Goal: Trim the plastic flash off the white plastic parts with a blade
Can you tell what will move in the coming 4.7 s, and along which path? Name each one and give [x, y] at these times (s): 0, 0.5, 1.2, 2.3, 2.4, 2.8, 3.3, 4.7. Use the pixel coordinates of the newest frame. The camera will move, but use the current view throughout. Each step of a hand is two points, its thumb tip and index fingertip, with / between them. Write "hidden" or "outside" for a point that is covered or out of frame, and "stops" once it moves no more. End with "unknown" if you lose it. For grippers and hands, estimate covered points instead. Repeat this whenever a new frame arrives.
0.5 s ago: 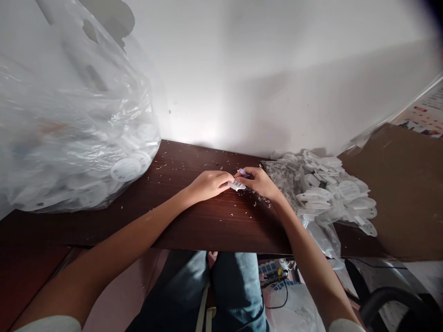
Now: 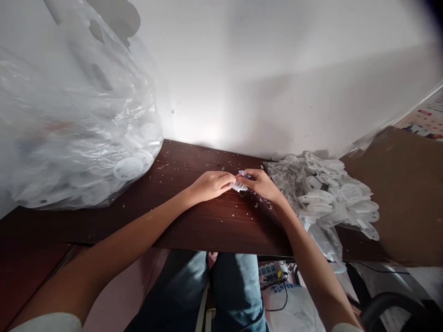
white oval plastic part: [238, 186] [238, 186] [236, 188] [227, 164] [227, 164] [225, 165] [225, 168] [232, 170]
small purple-handled blade: [245, 174] [244, 173] [244, 172] [239, 174] [238, 174] [239, 175] [238, 181] [246, 169]
left hand: [231, 185]/[235, 184] [231, 185]/[236, 185] [232, 189]/[239, 184] [230, 171]/[226, 163] [230, 171]/[225, 163] [230, 172]/[224, 166] [228, 173]/[225, 170] [232, 181]/[235, 164]
right hand: [238, 179]/[236, 182] [237, 178]/[242, 182] [237, 178]/[242, 184] [238, 174]/[235, 176] [236, 175]/[234, 177] [236, 176]/[234, 177] [235, 178]/[232, 179] [239, 171]/[244, 175]

